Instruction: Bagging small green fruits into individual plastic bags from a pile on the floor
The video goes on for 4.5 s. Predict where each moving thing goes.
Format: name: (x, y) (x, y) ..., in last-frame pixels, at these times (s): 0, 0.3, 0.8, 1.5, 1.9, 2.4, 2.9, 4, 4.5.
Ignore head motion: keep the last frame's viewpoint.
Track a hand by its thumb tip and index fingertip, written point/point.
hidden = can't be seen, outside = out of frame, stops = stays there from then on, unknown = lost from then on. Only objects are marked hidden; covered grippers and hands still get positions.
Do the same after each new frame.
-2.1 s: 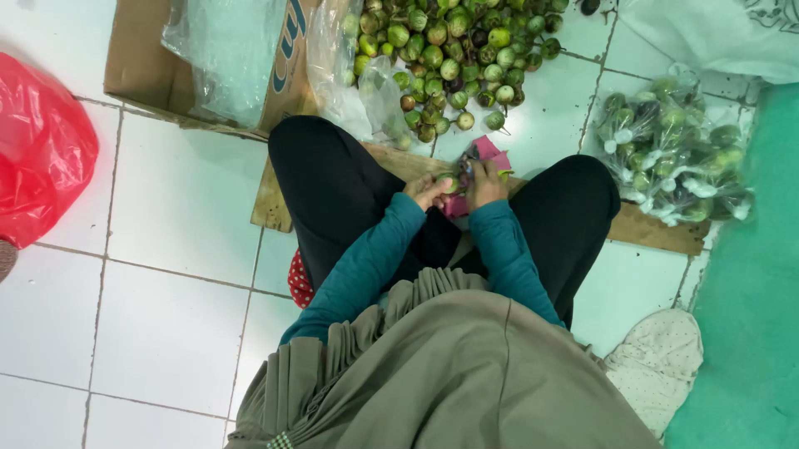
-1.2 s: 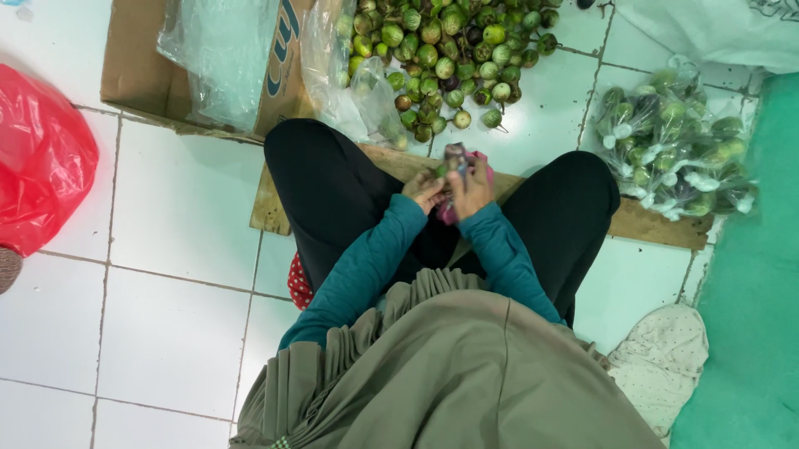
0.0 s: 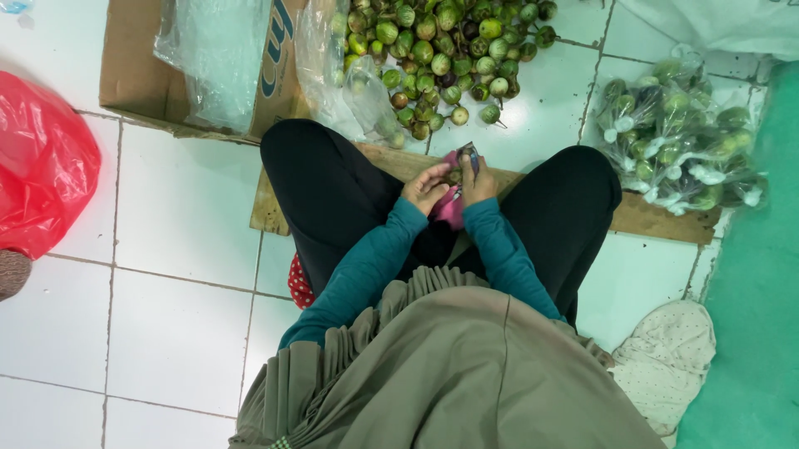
left hand: (452, 181)/(449, 164) (448, 173)/(449, 167) (445, 174)/(444, 167) (453, 179)/(451, 162) (446, 177)/(442, 165) (443, 169)/(439, 143) (434, 167)/(436, 156) (443, 169)/(442, 171) (442, 164)/(443, 170)
right hand: (462, 156)/(473, 155) (461, 160)/(466, 156) (450, 167)/(455, 164) (460, 161)/(458, 157) (444, 168)/(448, 158) (446, 173)/(455, 170) (462, 162)/(463, 162) (443, 180)/(449, 177) (447, 176)/(454, 167)

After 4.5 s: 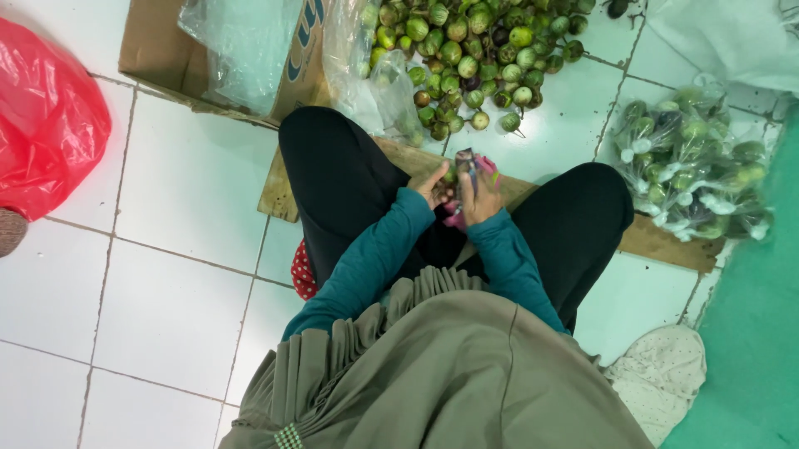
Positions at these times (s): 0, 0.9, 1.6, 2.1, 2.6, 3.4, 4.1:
pink patterned cloth: (467, 185) (474, 205) (465, 199) stops
small round green fruit: (448, 176) (466, 175) (449, 165) (404, 123) (392, 77) hidden hidden
small clear plastic bag of green fruits: (395, 99) (395, 99) (395, 99) (395, 99) (400, 108) (441, 128) (492, 90)
left hand: (452, 165)/(452, 172) (459, 162)/(466, 183) (439, 158)/(448, 156) (397, 124)/(409, 118) (387, 88)/(379, 94) (429, 111)/(429, 110) (460, 49)/(467, 28)
right hand: (458, 178)/(464, 170) (488, 166)/(499, 163) (482, 171)/(492, 142) (406, 136)/(411, 105) (394, 57)/(411, 63) (435, 133)/(442, 125) (520, 86)/(534, 72)

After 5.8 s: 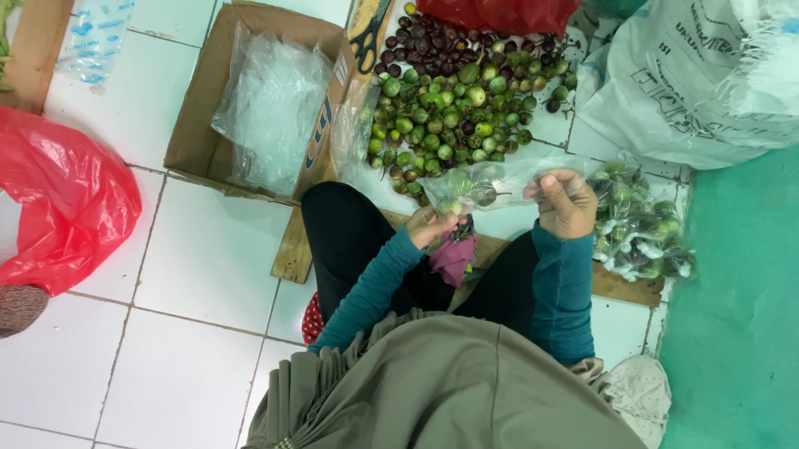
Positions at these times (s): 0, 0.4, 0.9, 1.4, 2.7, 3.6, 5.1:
small clear plastic bag of green fruits: (481, 187) (460, 213) (439, 197) (428, 214) (436, 257) (441, 268) (437, 257)
left hand: (456, 217)/(457, 216) (444, 231)/(454, 219) (422, 223)/(396, 207) (441, 226)/(432, 206) (454, 271)/(463, 264) (450, 295)/(458, 292) (448, 243)/(450, 257)
right hand: (549, 177)/(550, 176) (528, 189)/(535, 189) (463, 189)/(472, 184) (438, 195)/(440, 190) (443, 238)/(449, 208) (488, 199)/(485, 193) (452, 241)/(454, 222)

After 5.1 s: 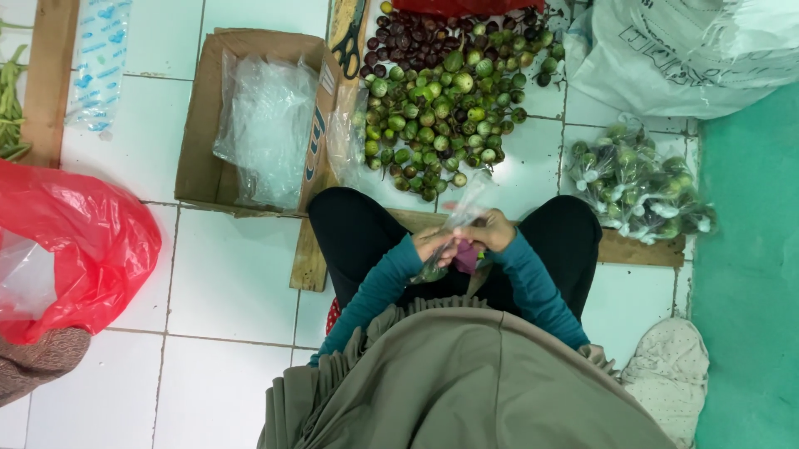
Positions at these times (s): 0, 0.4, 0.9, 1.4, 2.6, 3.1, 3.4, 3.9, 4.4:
small clear plastic bag of green fruits: (446, 243) (445, 237) (441, 259) (436, 265) (439, 224) (436, 230) (434, 234) (438, 235) (460, 229)
left hand: (455, 228)/(458, 242) (450, 226)/(453, 240) (455, 252)/(449, 263) (450, 248)/(448, 261) (439, 218)/(435, 212) (442, 225)/(433, 223) (433, 220)/(426, 219) (439, 225)/(438, 220) (466, 240)/(466, 212)
right hand: (457, 226)/(457, 207) (496, 180)/(497, 175) (449, 255)/(448, 241) (456, 266)/(452, 260) (441, 224)/(441, 220) (439, 224)/(445, 219) (436, 225)/(440, 212) (443, 223)/(446, 204) (472, 215)/(470, 210)

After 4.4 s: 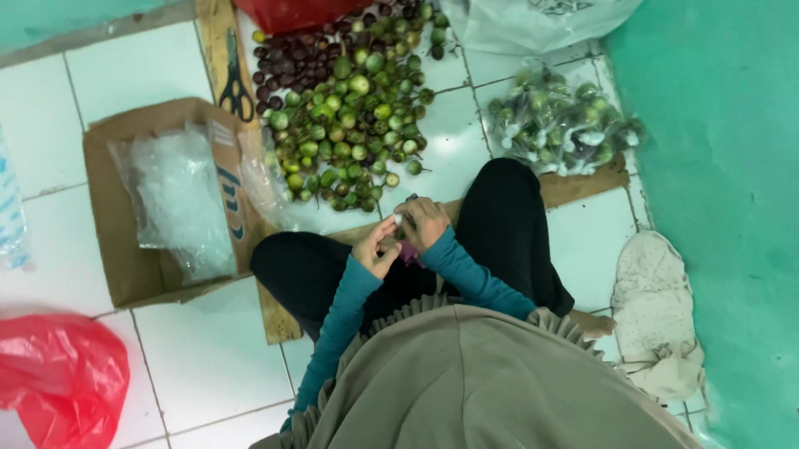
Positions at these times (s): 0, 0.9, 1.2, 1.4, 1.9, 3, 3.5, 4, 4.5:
pink patterned cloth: (408, 248) (408, 248) (408, 248) (408, 248) (408, 248) (419, 215) (419, 211) (420, 206) (423, 212)
small clear plastic bag of green fruits: (395, 232) (574, 161) (550, 135) (538, 143) hidden hidden hidden hidden hidden
left hand: (401, 242)/(393, 214) (576, 180)/(580, 149) (518, 178)/(518, 155) (465, 187)/(464, 166) (344, 221)/(338, 206) (308, 215)/(311, 211) (317, 175)/(320, 173) (267, 145)/(277, 142) (303, 128)/(297, 121)
right hand: (401, 215)/(397, 211) (591, 149)/(589, 133) (544, 146)/(546, 125) (477, 166)/(475, 152) (346, 218)/(333, 208) (418, 219)/(417, 194) (415, 208)/(418, 198) (416, 210)/(420, 202) (419, 211)/(424, 205)

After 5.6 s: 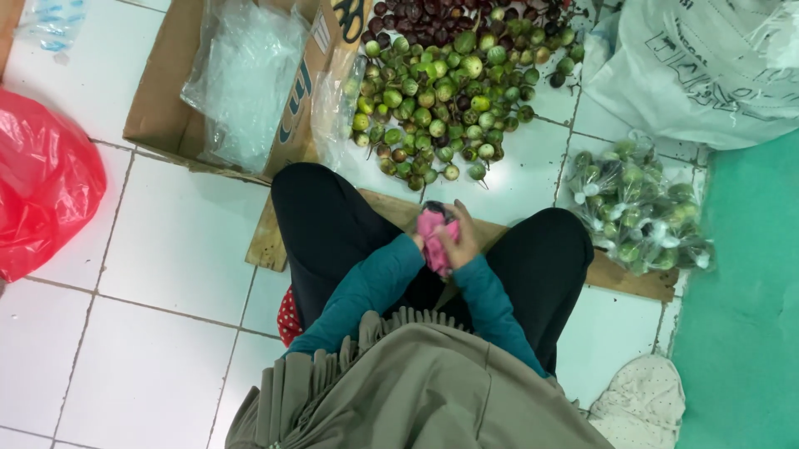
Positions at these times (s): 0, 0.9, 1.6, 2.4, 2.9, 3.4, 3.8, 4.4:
pink patterned cloth: (437, 233) (437, 242) (453, 241) (446, 241) (451, 240) (451, 239) (443, 242) (439, 239)
left hand: (437, 211)/(435, 211) (437, 219)/(430, 210) (424, 213)/(429, 214) (438, 220)/(426, 201) (440, 223)/(417, 194) (446, 228)/(410, 184) (441, 229)/(408, 186) (443, 240)/(420, 188)
right hand: (448, 221)/(451, 206) (434, 235)/(449, 209) (448, 227)/(456, 232) (453, 218)/(462, 205) (462, 210)/(465, 202) (460, 209)/(464, 204) (449, 216)/(454, 209) (449, 214)/(460, 200)

